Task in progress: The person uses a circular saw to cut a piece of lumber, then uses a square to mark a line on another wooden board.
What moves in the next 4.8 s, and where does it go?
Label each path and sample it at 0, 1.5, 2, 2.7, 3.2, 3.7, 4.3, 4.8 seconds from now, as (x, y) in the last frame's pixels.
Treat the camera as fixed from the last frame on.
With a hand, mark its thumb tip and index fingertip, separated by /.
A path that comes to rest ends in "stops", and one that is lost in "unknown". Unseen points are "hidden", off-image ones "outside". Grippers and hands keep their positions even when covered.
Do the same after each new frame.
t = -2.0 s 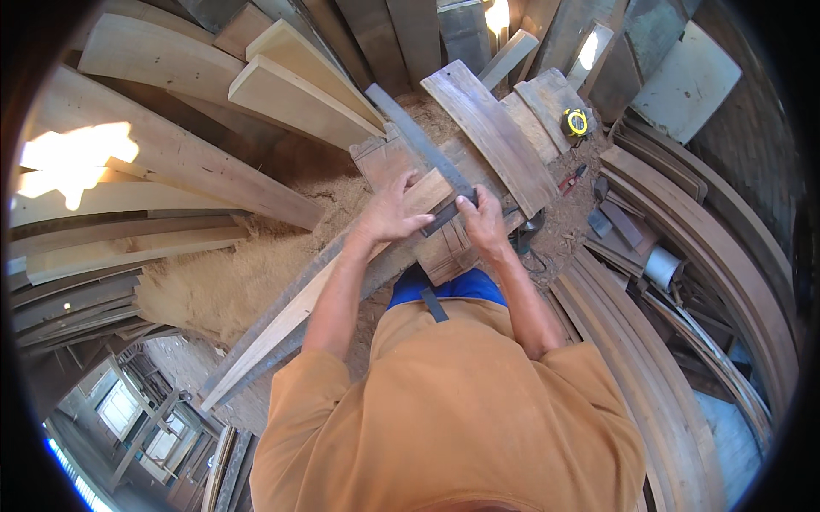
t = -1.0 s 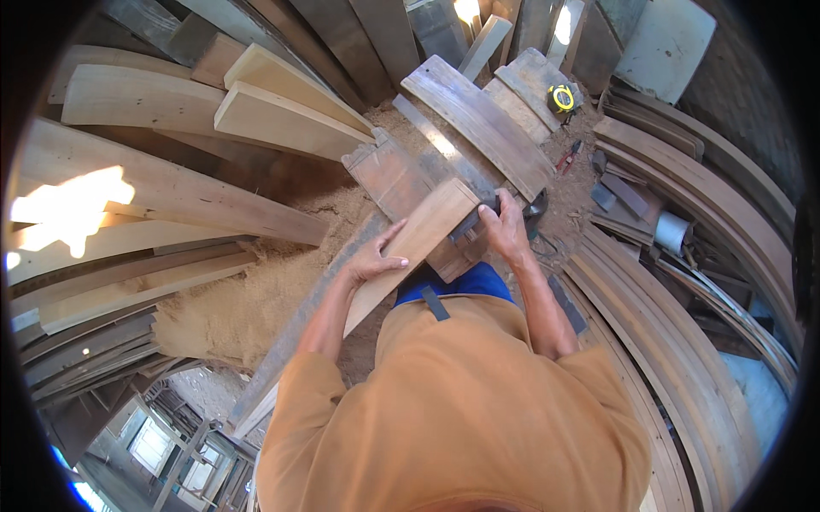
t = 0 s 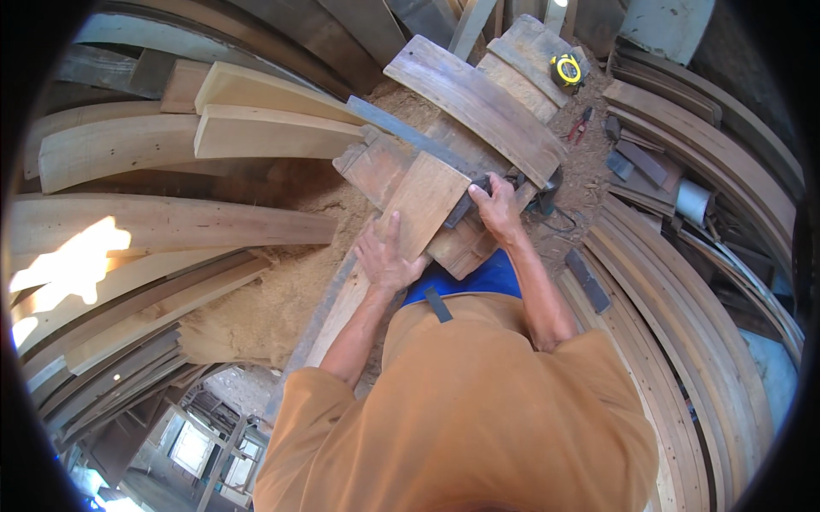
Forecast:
long pale wooden plank: (359, 284) (390, 265) (390, 265) (398, 265) (397, 261) (397, 261) (399, 282) (399, 282)
metal try square with black handle: (429, 146) (452, 153) (465, 173) (476, 181) (475, 180) (476, 181) (450, 175) (460, 186)
dark pencil: hidden (463, 231) (472, 228) (463, 213) (461, 210) (462, 211) (474, 235) (480, 201)
left hand: (418, 256)/(396, 211) (391, 146)/(394, 138) (409, 156)/(413, 150) (421, 160)/(426, 155) (420, 163)/(425, 155) (423, 162)/(427, 153) (380, 160)/(383, 150) (437, 209)/(441, 180)
right hand: (471, 188)/(474, 187) (452, 232)/(451, 225) (463, 231)/(462, 226) (452, 217)/(462, 210) (451, 214)/(462, 210) (453, 215)/(460, 206) (459, 242)/(468, 243) (476, 206)/(479, 185)

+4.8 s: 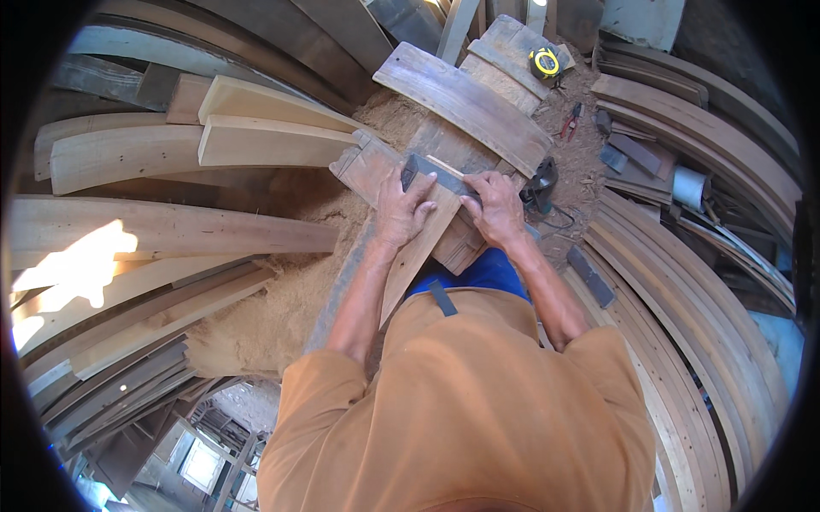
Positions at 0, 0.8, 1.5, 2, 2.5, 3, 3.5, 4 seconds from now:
long pale wooden plank: (398, 275) (398, 275) (398, 275) (398, 275) (398, 275) (398, 275) (398, 275) (369, 279)
metal try square with black handle: (451, 182) (449, 180) (450, 178) (459, 184) (460, 184) (461, 184) (507, 235) (526, 201)
dark pencil: (471, 195) (469, 190) (472, 188) (491, 192) (492, 195) (494, 201) hidden hidden
left hand: (431, 206)/(433, 177) (434, 207)/(439, 175) (435, 206)/(440, 174) (431, 207)/(438, 175) (430, 207)/(437, 174) (430, 205)/(436, 174) (453, 263)/(452, 250) (421, 269)/(399, 214)
right hand: (467, 199)/(469, 179) (466, 195)/(468, 183) (471, 190)/(471, 178) (489, 198)/(485, 178) (490, 201)/(483, 182) (492, 205)/(493, 191) (448, 233)/(445, 231) (491, 204)/(498, 200)

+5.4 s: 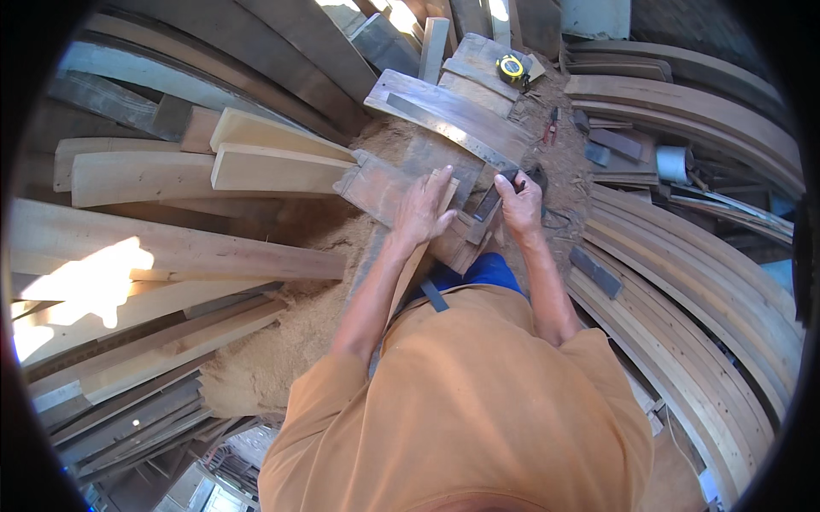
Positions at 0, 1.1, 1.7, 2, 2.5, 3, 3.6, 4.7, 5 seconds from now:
long pale wooden plank: (402, 282) (383, 300) (383, 304) (382, 305) (379, 308) (378, 317) (384, 301) (362, 312) (362, 306)
metal try square with black handle: (461, 138) (474, 71) (453, 69) (468, 73) (468, 73) (471, 76) (467, 57) (406, 152) (408, 153)
left hand: (451, 215)/(446, 168) (448, 209)/(422, 181) (449, 209)/(425, 182) (451, 210)/(427, 184) (450, 207)/(427, 182) (431, 243)/(409, 226) (416, 260)/(408, 237) (417, 260)/(380, 225) (416, 259)/(379, 224)
right hand: (497, 178)/(494, 177) (511, 85)/(507, 91) (483, 89)/(481, 77) (479, 101)/(479, 87) (454, 181)/(445, 179) (498, 94)/(512, 98) (510, 88)/(511, 86) (446, 184)/(448, 185) (446, 183)/(447, 184)

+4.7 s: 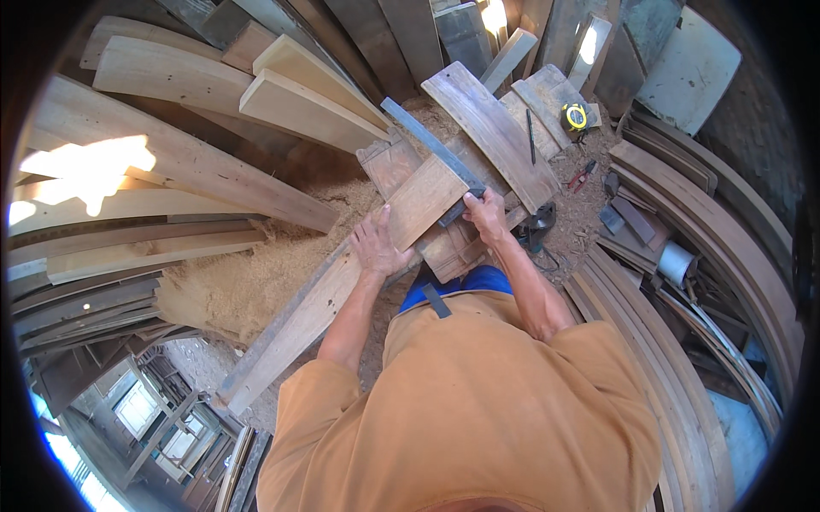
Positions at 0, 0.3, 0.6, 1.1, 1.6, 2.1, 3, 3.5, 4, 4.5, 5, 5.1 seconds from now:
long pale wooden plank: (338, 282) (339, 277) (339, 280) (333, 286) (325, 293) (311, 312) (289, 336) (312, 313) (326, 297) (318, 305) (304, 315) (302, 318)
metal try square with black handle: (439, 150) (441, 151) (528, 105) (545, 110) stops
left hand: (406, 251)/(386, 206) (406, 249)/(385, 204) (407, 249)/(385, 205) (411, 247)/(389, 203) (405, 246)/(387, 206) (353, 319)/(328, 300) (346, 316)/(316, 298) (320, 335)/(290, 323) (275, 357)/(284, 348) (266, 357)/(276, 353) (262, 347)/(269, 344) (264, 344)/(272, 345)
right hand: (463, 193)/(464, 194) (463, 193)/(464, 193) (535, 147)/(535, 148) (556, 165)/(555, 167) (417, 229)/(412, 200) (404, 229)/(421, 187) (413, 220)/(428, 195) (421, 215)/(439, 190) (385, 249)/(413, 242) (366, 264)/(387, 260) (356, 242)/(385, 236) (357, 242)/(388, 237)

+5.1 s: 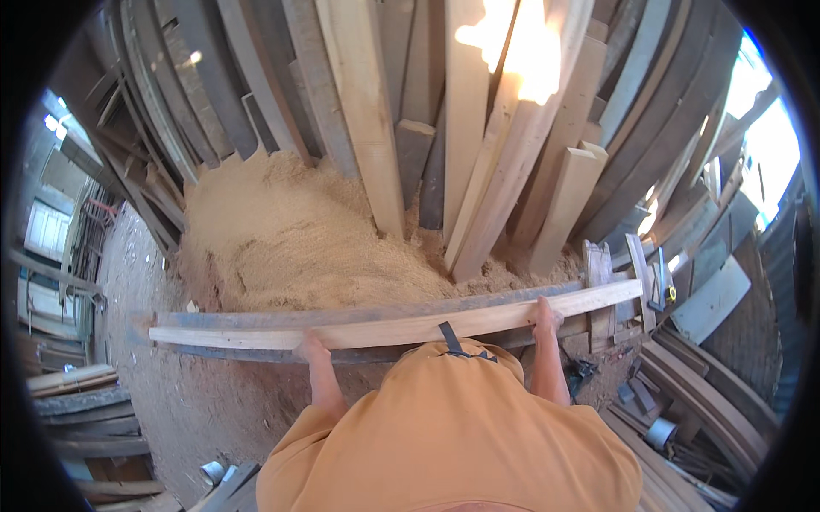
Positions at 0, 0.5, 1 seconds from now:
long pale wooden plank: (404, 330) (410, 331) (440, 245)
left hand: (304, 323)/(300, 333) (307, 347)/(305, 341) (290, 269)/(301, 243)
right hand: (538, 296)/(546, 310) (556, 311)/(555, 309) (541, 271)/(532, 246)

